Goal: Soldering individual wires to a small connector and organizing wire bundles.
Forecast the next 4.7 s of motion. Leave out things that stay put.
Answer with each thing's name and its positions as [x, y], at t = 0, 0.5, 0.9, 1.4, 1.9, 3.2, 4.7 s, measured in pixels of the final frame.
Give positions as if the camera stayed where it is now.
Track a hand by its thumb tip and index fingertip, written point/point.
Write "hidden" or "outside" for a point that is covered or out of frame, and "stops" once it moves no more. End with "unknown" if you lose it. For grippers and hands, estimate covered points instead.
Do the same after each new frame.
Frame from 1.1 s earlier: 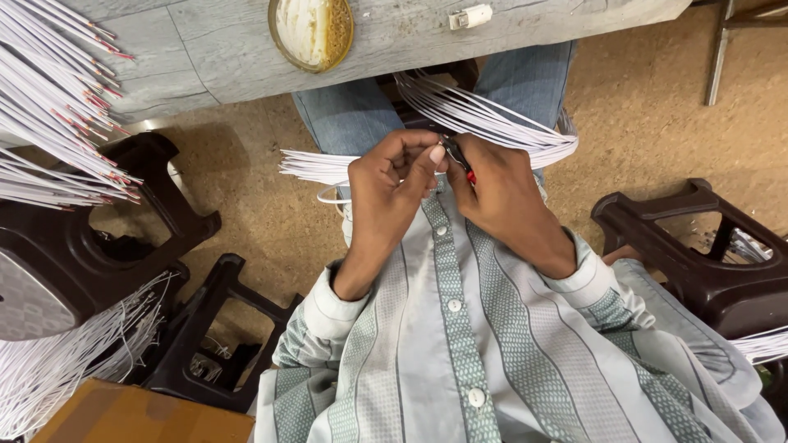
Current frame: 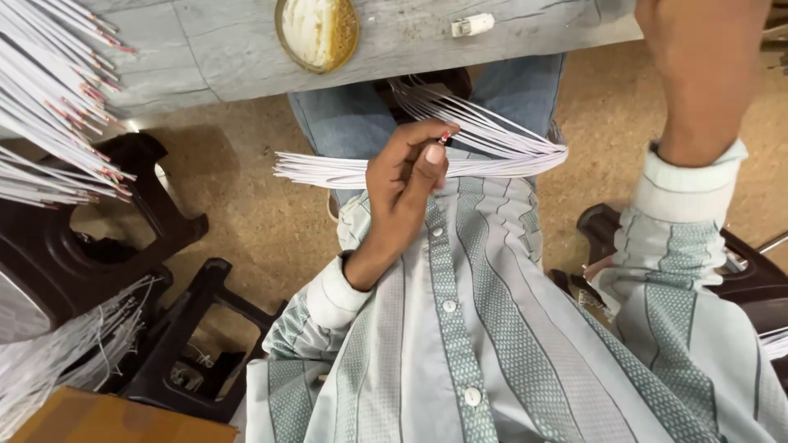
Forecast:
single white cable: [443, 139] [461, 162] [452, 167] [455, 158] [449, 161] [453, 168] [460, 154]
left hand: [437, 148]/[450, 131] [458, 167]/[452, 129] [444, 167]/[422, 120] [445, 159]/[430, 123] [443, 166]/[426, 122] [445, 165]/[444, 148] [455, 165]/[449, 151]

